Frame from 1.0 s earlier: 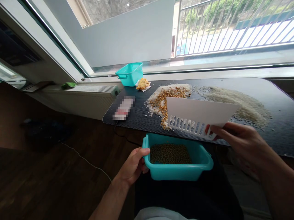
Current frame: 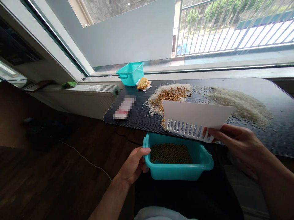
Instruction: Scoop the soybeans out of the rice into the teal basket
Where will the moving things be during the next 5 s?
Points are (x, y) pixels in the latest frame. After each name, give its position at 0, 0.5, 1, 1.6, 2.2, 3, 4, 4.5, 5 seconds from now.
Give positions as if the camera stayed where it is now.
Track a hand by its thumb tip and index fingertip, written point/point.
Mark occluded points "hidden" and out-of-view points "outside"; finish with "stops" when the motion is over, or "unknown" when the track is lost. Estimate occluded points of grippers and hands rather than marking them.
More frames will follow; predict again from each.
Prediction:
white slotted plastic scraper: (193, 119) (193, 119) (194, 119) (186, 123) (203, 113) (197, 120) hidden hidden (204, 123)
right hand: (209, 131)/(206, 129) (208, 131)/(206, 130) (208, 132)/(205, 128) (199, 136)/(196, 134) (208, 128)/(206, 128) (207, 134)/(203, 130) unknown

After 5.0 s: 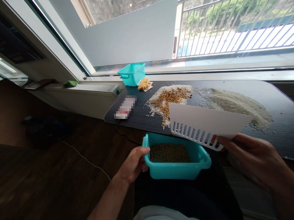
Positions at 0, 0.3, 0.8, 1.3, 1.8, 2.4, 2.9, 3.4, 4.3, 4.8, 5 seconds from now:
white slotted plastic scraper: (205, 124) (206, 124) (194, 112) (189, 112) (198, 114) (201, 116) (200, 111) (196, 113) (189, 113) (185, 113) (191, 114)
right hand: (216, 140)/(214, 138) (217, 142)/(213, 138) (203, 127)/(201, 128) (197, 126)/(195, 127) (204, 129)/(202, 128) (208, 130)/(206, 129) (207, 125)/(205, 128) (205, 126)/(202, 129) unknown

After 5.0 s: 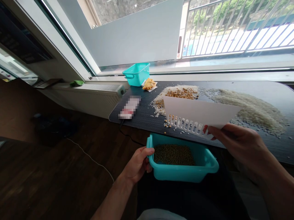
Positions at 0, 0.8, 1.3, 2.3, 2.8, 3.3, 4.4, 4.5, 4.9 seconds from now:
white slotted plastic scraper: (198, 116) (192, 115) (193, 111) (188, 111) (180, 116) (175, 125) (226, 131) (215, 127) (230, 118)
right hand: (209, 129)/(206, 131) (204, 128)/(202, 131) (204, 123)/(202, 126) (197, 124)/(196, 126) (194, 126)/(191, 126) (194, 128)/(191, 127) (233, 153)/(229, 146) (224, 148)/(221, 142) (237, 133)/(235, 134)

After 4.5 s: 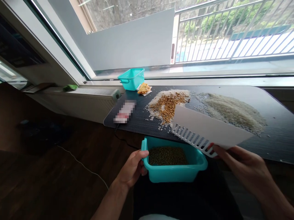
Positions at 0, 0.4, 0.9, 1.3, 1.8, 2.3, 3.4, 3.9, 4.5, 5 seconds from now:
white slotted plastic scraper: (205, 129) (218, 119) (197, 130) (213, 118) (219, 108) (234, 105) (192, 113) (197, 115) (208, 105) (192, 108)
teal basket with green beans: (174, 160) (176, 162) (178, 164) (178, 164) (179, 164) (180, 165) stops
left hand: (148, 151)/(143, 161) (150, 151)/(145, 162) (152, 151)/(147, 162) stops
right hand: (213, 148)/(211, 143) (224, 134)/(223, 135) (207, 148)/(203, 144) (217, 133)/(214, 132) (221, 122)/(218, 125) (230, 117)/(227, 120) (202, 125)/(200, 125) (205, 130)/(204, 130) (216, 115)/(216, 116) (203, 117)/(201, 118)

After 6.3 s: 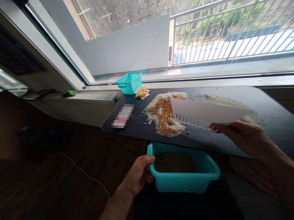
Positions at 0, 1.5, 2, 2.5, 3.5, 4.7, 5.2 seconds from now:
white slotted plastic scraper: (205, 114) (201, 125) (197, 126) (194, 125) (193, 125) (185, 125) (185, 126)
teal basket with green beans: (182, 168) (181, 169) (180, 168) (179, 168) (178, 167) (176, 166) (174, 165)
left hand: (154, 156)/(149, 168) (153, 157)/(148, 168) (152, 157)/(147, 167) (151, 157)/(147, 168) (151, 157)/(146, 168) (149, 156)/(145, 167) (147, 155)/(143, 166)
right hand: (216, 128)/(215, 128) (213, 139)/(210, 136) (209, 141)/(206, 138) (206, 138)/(203, 136) (206, 139)/(202, 137) (198, 138)/(194, 137) (197, 139)/(194, 138)

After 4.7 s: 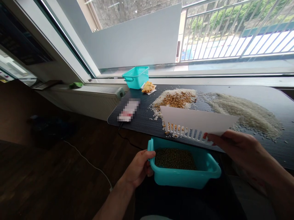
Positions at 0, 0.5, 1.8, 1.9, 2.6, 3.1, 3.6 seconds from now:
white slotted plastic scraper: (195, 123) (195, 125) (179, 120) (171, 121) (191, 128) (209, 130) (206, 132)
teal basket with green beans: (182, 164) (181, 163) (179, 162) (178, 161) (174, 159) (179, 162) (179, 162)
left hand: (155, 152)/(150, 161) (153, 151)/(149, 161) (152, 151)/(146, 161) (151, 150)/(145, 160) (149, 150)/(144, 160) (152, 151)/(147, 161) (153, 151)/(147, 162)
right hand: (209, 137)/(204, 136) (208, 138)/(204, 137) (191, 132)/(188, 130) (185, 130)/(182, 128) (206, 140)/(201, 136) (223, 146)/(221, 142) (220, 152)/(215, 144)

